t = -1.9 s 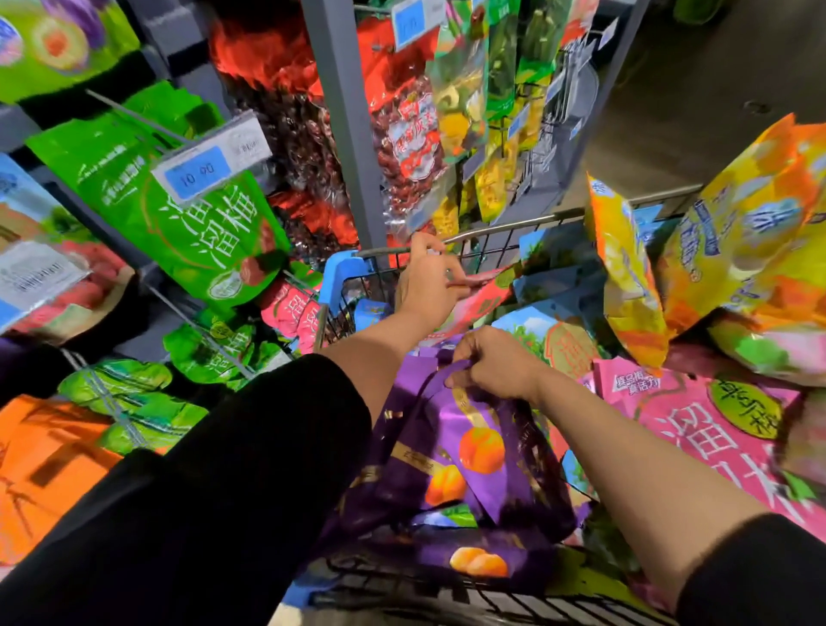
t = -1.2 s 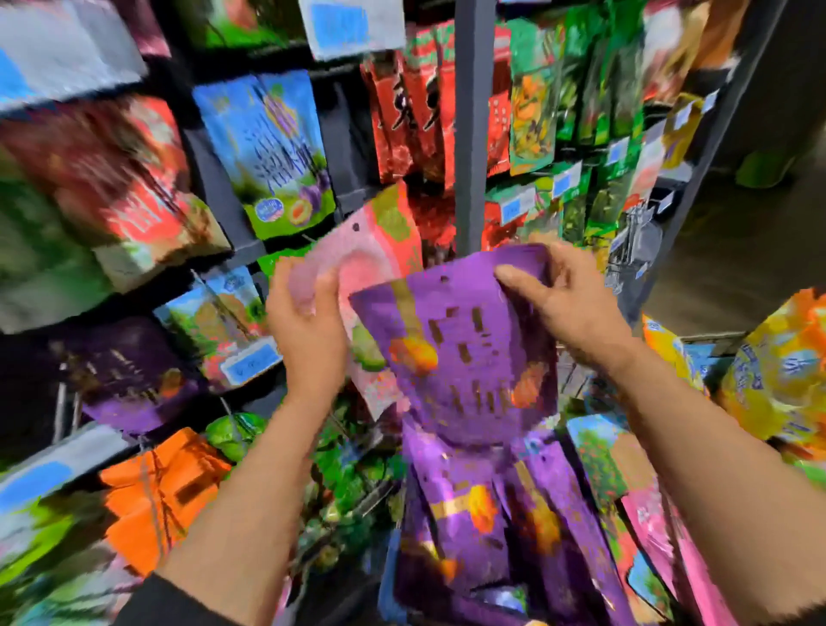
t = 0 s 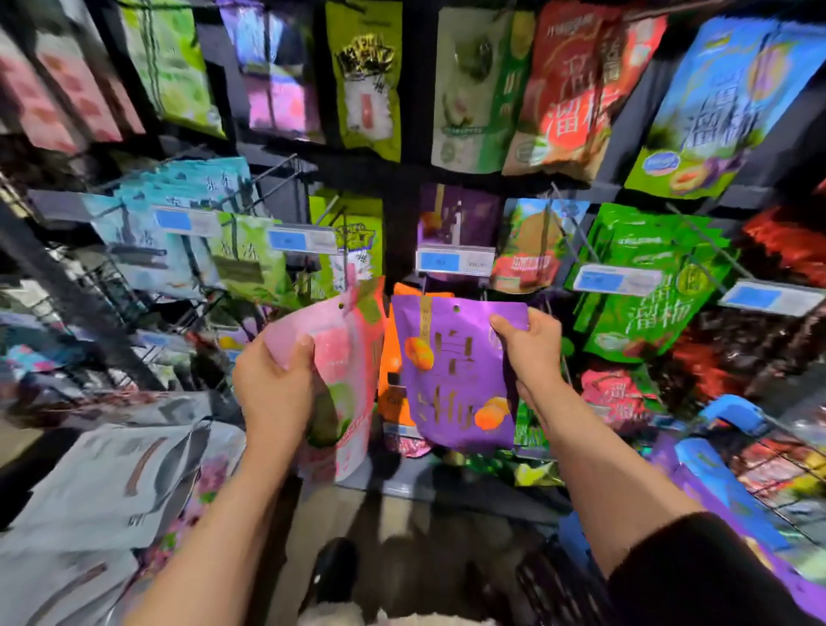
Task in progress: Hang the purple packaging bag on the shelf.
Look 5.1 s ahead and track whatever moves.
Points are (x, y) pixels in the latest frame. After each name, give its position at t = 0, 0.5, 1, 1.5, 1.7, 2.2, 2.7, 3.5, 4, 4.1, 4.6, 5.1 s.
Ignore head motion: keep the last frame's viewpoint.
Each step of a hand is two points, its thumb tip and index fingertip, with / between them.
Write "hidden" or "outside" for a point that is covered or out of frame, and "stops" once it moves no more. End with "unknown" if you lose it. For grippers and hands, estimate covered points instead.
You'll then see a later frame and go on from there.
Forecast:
purple snack pouch with apricot pictures: (458, 372) (454, 341) (454, 330) (456, 316) (456, 304) (447, 243) hidden hidden hidden hidden hidden hidden
pink pouch with green plum picture: (338, 381) (356, 385) (363, 384) (373, 376) (380, 372) (405, 348) (488, 247) outside outside outside outside outside
left hand: (306, 331)/(303, 342) (326, 332)/(324, 330) (332, 333)/(332, 339) (351, 325)/(348, 330) (358, 319)/(356, 328) (383, 294)/(385, 289) (474, 168)/(477, 153) unknown
right hand: (490, 320)/(494, 321) (482, 301)/(483, 297) (480, 292)/(480, 291) (480, 281)/(478, 274) (486, 271)/(480, 268) (481, 283)/(474, 275) (557, 170)/(552, 159) outside outside outside outside outside

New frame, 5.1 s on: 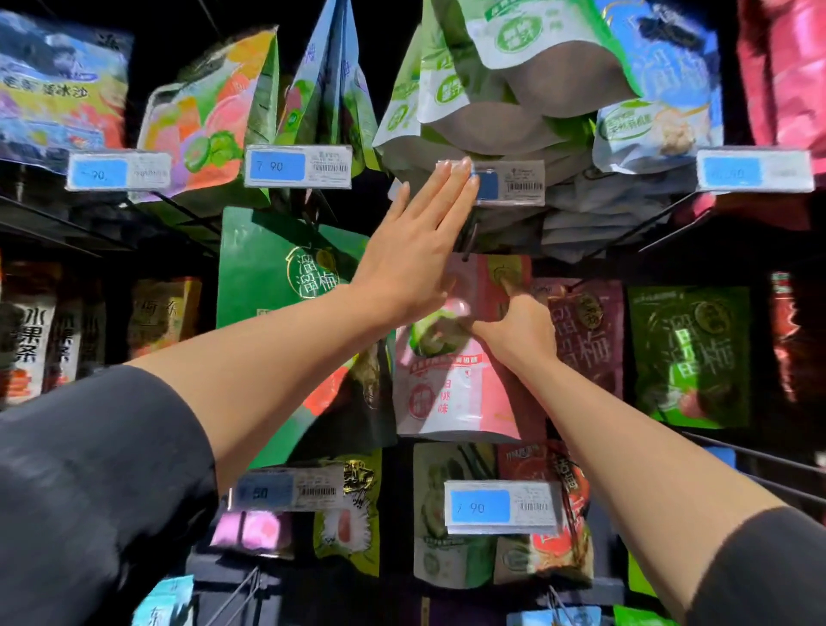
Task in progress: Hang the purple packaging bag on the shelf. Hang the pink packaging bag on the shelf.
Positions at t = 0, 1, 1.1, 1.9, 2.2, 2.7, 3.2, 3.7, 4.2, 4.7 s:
pink pouch with green plum picture: (462, 355) hidden hidden hidden hidden hidden hidden (461, 314) stops
pink plum jelly bag: hidden hidden hidden hidden hidden hidden hidden outside outside (77, 315)

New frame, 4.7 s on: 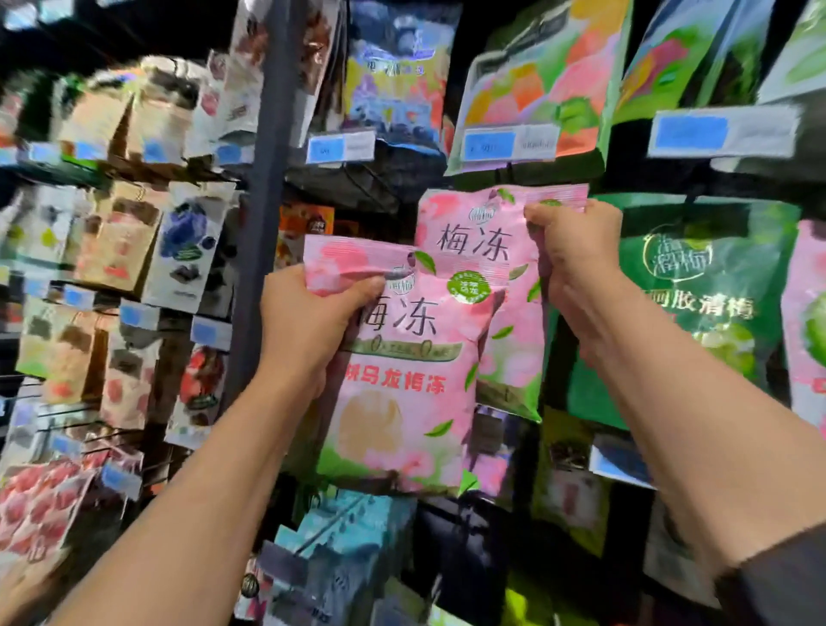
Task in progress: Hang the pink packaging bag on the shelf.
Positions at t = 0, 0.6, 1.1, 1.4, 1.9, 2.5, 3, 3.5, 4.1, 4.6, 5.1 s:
pink plum jelly bag: (497, 278) (492, 236) (495, 239) (494, 243) (503, 223) hidden hidden hidden hidden hidden hidden
pink plum jelly bag: (403, 368) (406, 340) (422, 341) (430, 346) (431, 325) (466, 286) (477, 265) (483, 268) (475, 277) (491, 282) (560, 315)
left hand: (381, 284)/(373, 268) (396, 270)/(392, 252) (415, 270)/(409, 255) (422, 278)/(415, 264) (426, 260)/(420, 244) (468, 212)/(436, 191) (453, 191)/(483, 135) (458, 193)/(482, 140) (451, 217)/(482, 145) (460, 221)/(481, 147) outside
right hand: (516, 219)/(535, 211) (515, 198)/(524, 190) (517, 198)/(531, 191) (525, 207)/(537, 208) (532, 163)/(523, 189) (504, 213)/(508, 202) (509, 193)/(510, 163) (517, 193)/(515, 164) (497, 216)/(549, 184) (496, 263)/(570, 222) outside

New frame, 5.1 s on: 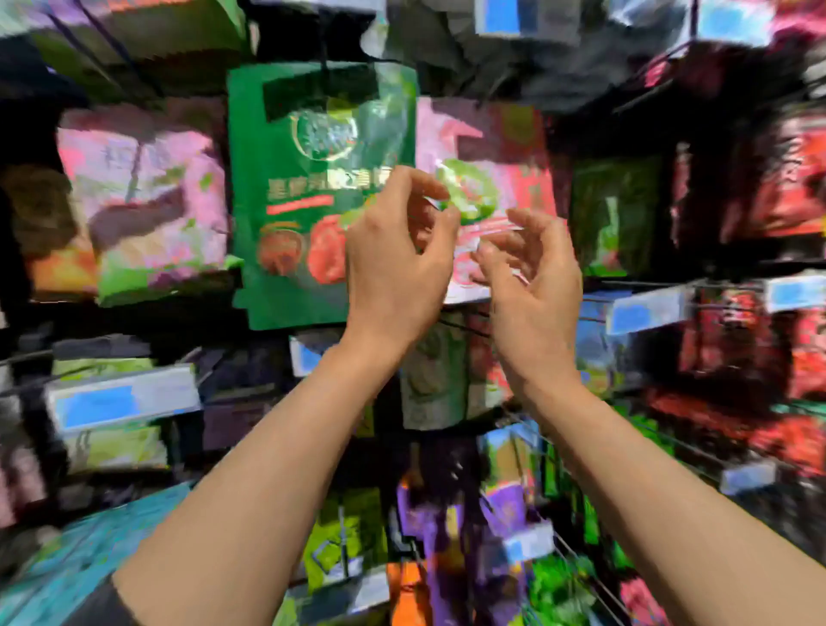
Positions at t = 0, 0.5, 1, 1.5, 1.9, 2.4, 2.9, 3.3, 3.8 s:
pink plum jelly bag: hidden outside outside outside outside outside outside outside (780, 514)
left hand: (445, 206)/(442, 198) outside outside outside outside outside outside outside (725, 451)/(704, 481)
right hand: (482, 246)/(505, 211) outside unknown

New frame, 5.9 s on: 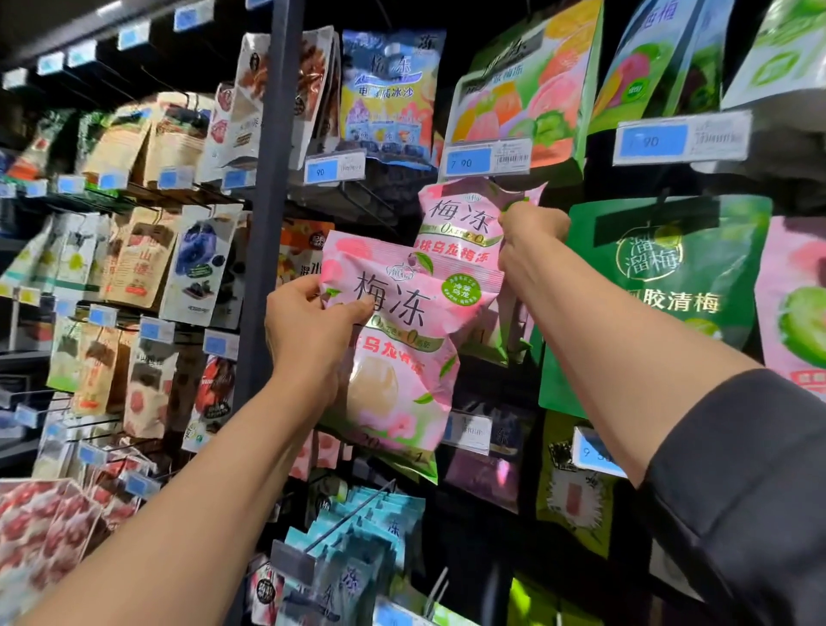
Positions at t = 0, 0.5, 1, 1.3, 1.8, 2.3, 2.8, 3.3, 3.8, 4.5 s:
pink plum jelly bag: hidden (472, 252) (469, 252) (464, 248) (467, 240) (455, 245) (447, 247) (457, 248) (459, 250) (483, 257)
pink plum jelly bag: (398, 351) (395, 356) (394, 359) (400, 359) (401, 366) (407, 362) (405, 364) (411, 369) (412, 373) (406, 355)
left hand: (379, 303)/(362, 294) (378, 308)/(363, 299) (375, 314)/(362, 304) (381, 311)/(367, 305) (382, 319)/(364, 307) (391, 319)/(348, 255) (387, 322)/(361, 268) (389, 329)/(363, 276) (391, 330)/(364, 278) (384, 309)/(353, 259)

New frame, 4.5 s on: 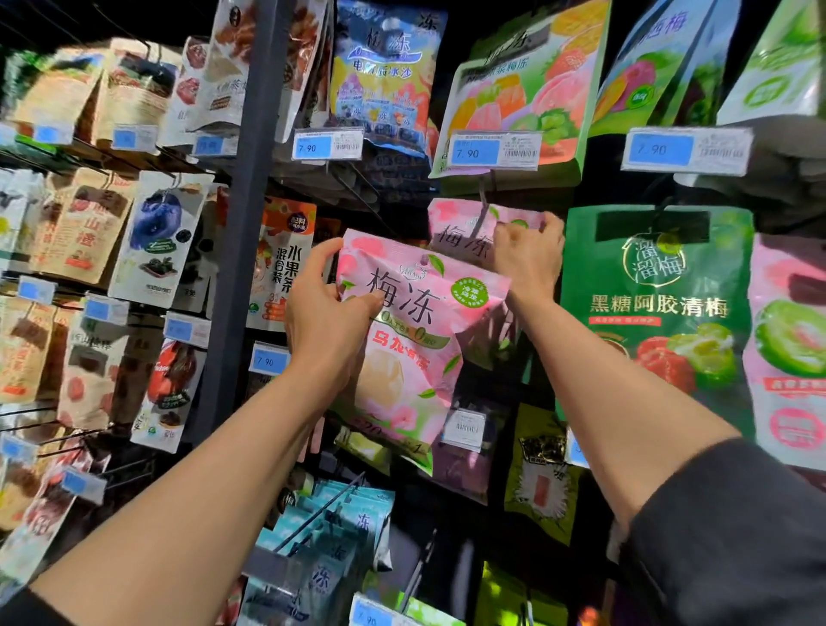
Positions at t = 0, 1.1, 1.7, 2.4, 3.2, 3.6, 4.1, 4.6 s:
pink plum jelly bag: (407, 348) (468, 270) (467, 274) (468, 285) hidden hidden hidden hidden
left hand: (385, 299)/(355, 243) (450, 198)/(462, 148) (440, 216)/(459, 145) (449, 252)/(459, 160) outside unknown
right hand: (504, 226)/(502, 236) (484, 200)/(500, 190) (490, 208)/(502, 199) (491, 238)/(514, 256) outside unknown

